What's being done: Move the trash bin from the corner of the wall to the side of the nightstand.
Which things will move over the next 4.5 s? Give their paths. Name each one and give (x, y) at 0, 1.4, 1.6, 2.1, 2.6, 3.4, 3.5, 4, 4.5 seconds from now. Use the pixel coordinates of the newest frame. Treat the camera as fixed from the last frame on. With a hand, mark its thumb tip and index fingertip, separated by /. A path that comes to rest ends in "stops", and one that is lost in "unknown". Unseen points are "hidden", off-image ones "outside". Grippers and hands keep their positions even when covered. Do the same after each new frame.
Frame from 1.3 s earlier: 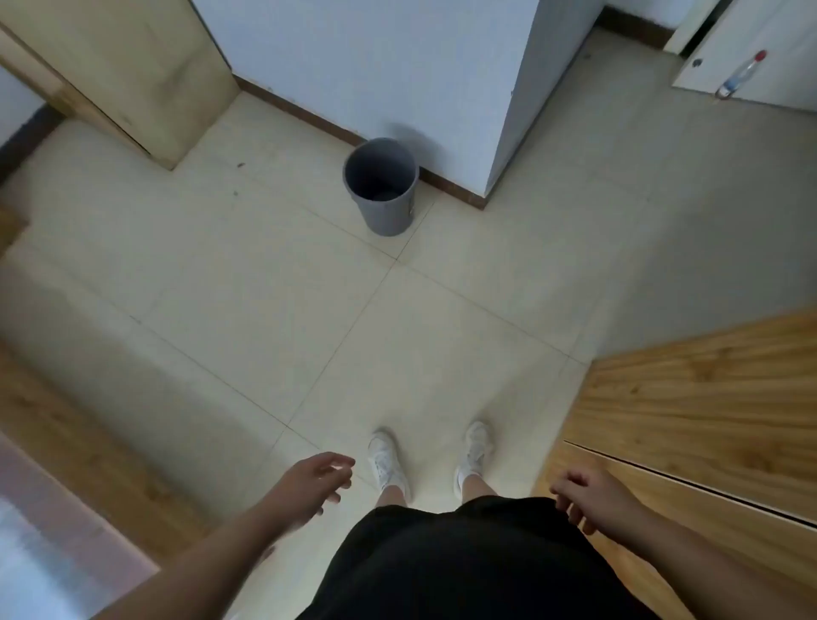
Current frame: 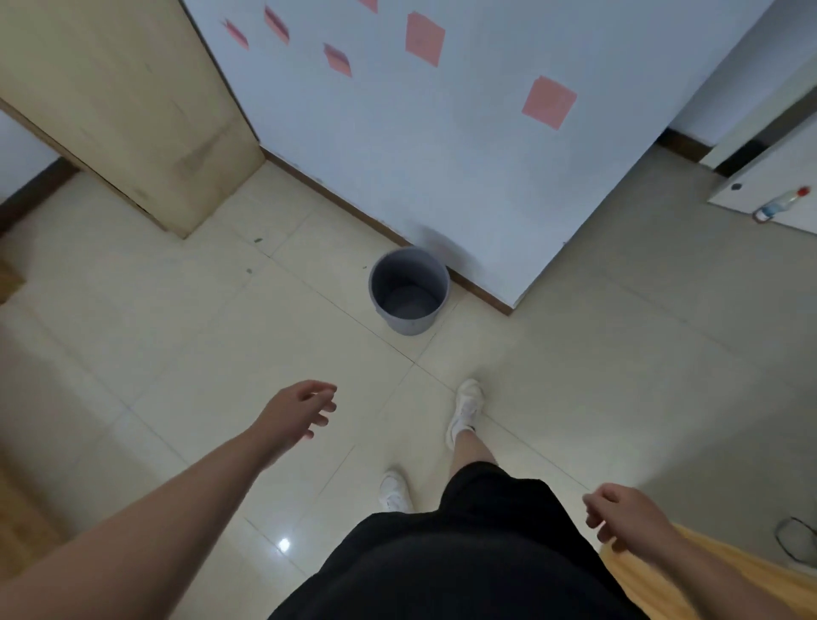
gray plastic trash bin: (410, 289) (410, 289) (410, 289) (396, 270) (358, 222) (132, 277) (100, 273) outside outside
left hand: (326, 395)/(336, 395) (361, 292)/(366, 292) (374, 298)/(371, 294) (357, 288)/(356, 279) (303, 257)/(301, 251) (101, 352)/(96, 350) (69, 350)/(66, 348) outside outside
right hand: (590, 506)/(595, 525) (454, 276)/(453, 275) (445, 292)/(448, 285) (437, 263)/(436, 262) (417, 198)/(413, 195) (171, 211)/(166, 221) (140, 204)/(135, 214) (8, 181)/(5, 190) outside

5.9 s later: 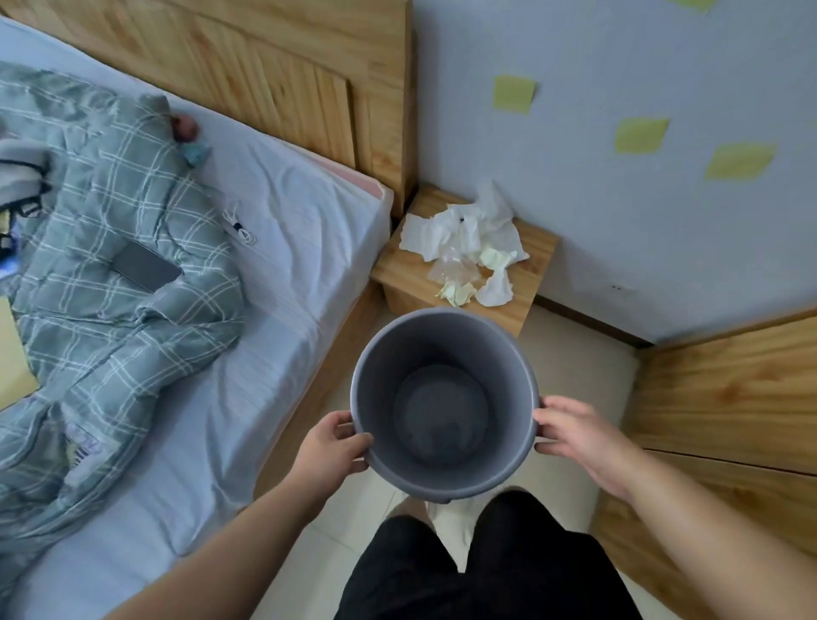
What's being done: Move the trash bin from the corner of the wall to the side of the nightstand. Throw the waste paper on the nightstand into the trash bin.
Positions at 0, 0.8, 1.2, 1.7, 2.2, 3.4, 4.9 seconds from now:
gray plastic trash bin: (444, 404) (422, 375) stops
crumpled pale green paper: (456, 293) (456, 293) (456, 293) (456, 293) (456, 293) (456, 293) (425, 383)
crumpled pale green paper: (497, 257) (497, 257) (497, 257) (497, 257) (497, 257) (490, 262) (443, 337)
left hand: (369, 432)/(364, 418) (387, 405)/(382, 397) (384, 401)/(378, 395) (360, 433)/(365, 430) (345, 379)/(358, 398) (474, 287)/(440, 288) (425, 382)/(419, 387)
right hand: (532, 415)/(523, 411) (465, 376)/(455, 378) (470, 375)/(466, 375) (531, 390)/(519, 391) (559, 342)/(550, 346) (495, 273)/(483, 255) (444, 345)/(435, 331)

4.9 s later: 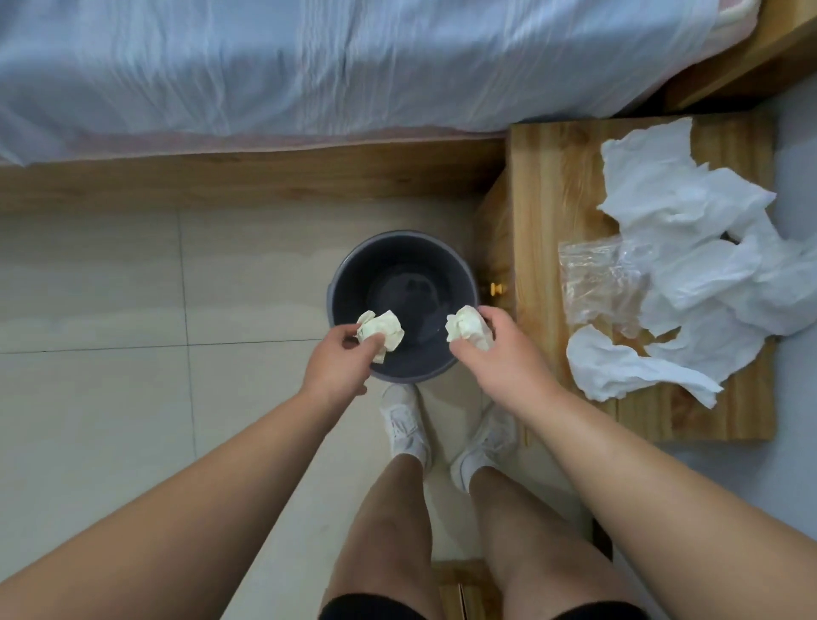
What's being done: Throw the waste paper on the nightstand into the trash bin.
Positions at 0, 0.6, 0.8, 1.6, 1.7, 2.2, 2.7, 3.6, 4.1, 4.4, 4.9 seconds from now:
clear plastic wrapper: (603, 281) (603, 281) (603, 281) (476, 298) (434, 302) (377, 305) hidden hidden hidden hidden hidden
white tissue: (625, 368) (625, 368) (625, 368) (581, 343) (533, 332) (436, 301) hidden hidden (435, 290) (435, 290) hidden
white tissue: (696, 211) (696, 211) (696, 211) (696, 211) (696, 211) (696, 211) (696, 211) (688, 205) (414, 292) (376, 316) (410, 302)
white tissue: (706, 272) (706, 272) (706, 272) (706, 272) (706, 272) (706, 272) (706, 272) (776, 266) (497, 305) (429, 327) (456, 288)
left hand: (377, 334)/(366, 328) (528, 309)/(508, 300) (628, 302)/(605, 226) (461, 318)/(473, 330) (418, 323)/(427, 341) (396, 329)/(387, 338) (562, 288)/(554, 286) (642, 223)/(670, 227) (391, 303)/(412, 316) (360, 332)/(364, 350) (428, 327)/(436, 320)
right hand: (452, 338)/(472, 305) (614, 368)/(626, 329) (623, 387)/(647, 339) (579, 362)/(597, 388) (532, 346)/(539, 370) (451, 319)/(459, 305) (646, 333)/(646, 325) (779, 270)/(777, 269) (498, 327)/(498, 336) (436, 340)/(423, 325) (492, 346)/(479, 331)

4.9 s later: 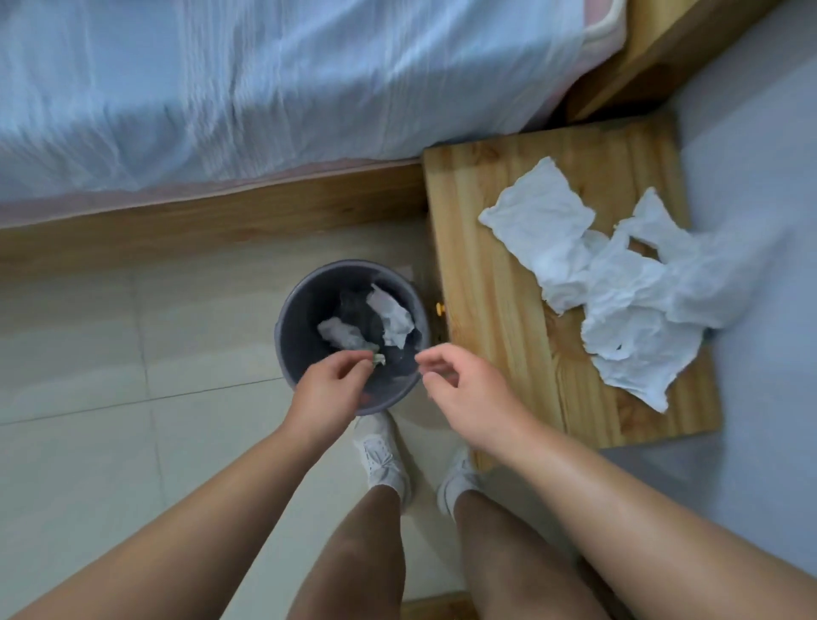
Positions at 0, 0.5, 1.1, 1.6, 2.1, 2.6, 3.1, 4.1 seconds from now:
white tissue: (539, 220) (539, 220) (510, 267) (333, 337) (314, 350) (362, 315) hidden hidden
white tissue: (623, 284) (623, 284) (633, 275) (450, 305) (351, 380) (404, 327) hidden hidden
white tissue: hidden hidden (563, 278) (563, 278) (563, 278) (563, 278) (588, 277) (333, 325)
flat white tissue: (721, 275) (721, 275) (721, 275) (721, 275) (721, 275) (721, 275) (675, 264) (406, 330)
left hand: (365, 358)/(374, 350) (524, 261)/(548, 187) (493, 254)/(507, 251) (323, 337)/(335, 344) (309, 358)/(319, 373) (369, 327)/(371, 314) (577, 312)/(595, 252) (314, 345)/(329, 357)
right hand: (426, 372)/(411, 357) (620, 347)/(627, 318) (656, 283)/(643, 268) (455, 312)/(445, 323) (379, 352)/(374, 357) (472, 335)/(464, 336) (671, 298)/(722, 250) (417, 335)/(442, 366)

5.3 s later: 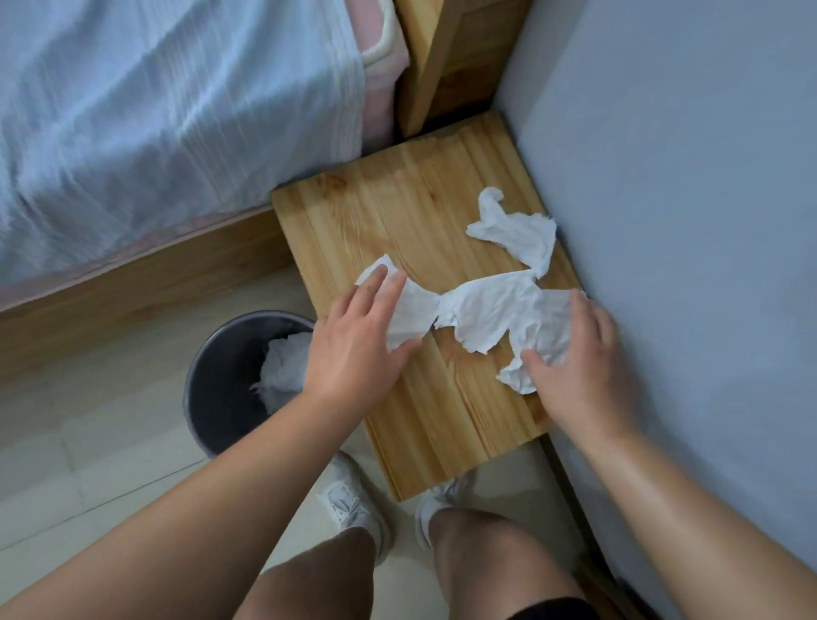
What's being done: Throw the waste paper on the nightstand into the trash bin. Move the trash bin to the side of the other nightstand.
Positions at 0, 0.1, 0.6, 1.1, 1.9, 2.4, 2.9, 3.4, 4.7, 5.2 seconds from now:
gray plastic trash bin: (262, 387) (262, 387) (262, 387) (262, 387) (262, 387) (262, 387) (262, 387) (262, 387) outside hidden
white tissue: (402, 303) (402, 308) (356, 379) (234, 410) hidden hidden hidden hidden hidden hidden
white tissue: (541, 336) (544, 341) (488, 391) (266, 391) hidden hidden hidden hidden hidden hidden
white tissue: (484, 308) (484, 308) (484, 308) (484, 308) (484, 308) (495, 317) (305, 373) (225, 410) hidden hidden
white tissue: (516, 231) (516, 231) (516, 231) (516, 231) (516, 231) (501, 232) (408, 311) (258, 371) hidden hidden
left hand: (417, 335)/(396, 268) (413, 339)/(400, 275) (348, 363)/(347, 389) (187, 398)/(201, 398) (325, 330)/(328, 327) (470, 340)/(480, 324) (300, 382)/(306, 382) (208, 412)/(204, 392) outside unknown
right hand: (527, 351)/(574, 297) (531, 364)/(579, 306) (492, 390)/(502, 413) (273, 383)/(269, 390) (391, 326)/(383, 311) (506, 261)/(524, 213) (411, 314)/(434, 338) (252, 384)/(269, 381) outside unknown

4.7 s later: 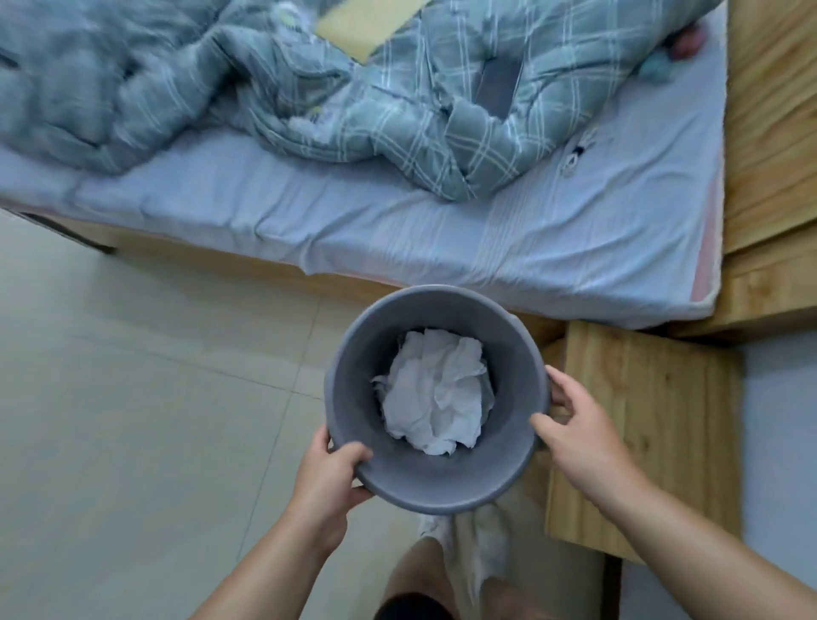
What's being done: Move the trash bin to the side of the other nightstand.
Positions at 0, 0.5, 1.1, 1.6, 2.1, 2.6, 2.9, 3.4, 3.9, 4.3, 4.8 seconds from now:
gray plastic trash bin: (437, 399) (160, 462) outside outside outside outside outside outside outside outside outside
left hand: (369, 457)/(362, 419) (74, 615)/(67, 554) outside outside outside outside outside outside outside outside outside
right hand: (530, 414)/(539, 364) (300, 428)/(271, 412) outside outside outside outside outside outside outside outside outside

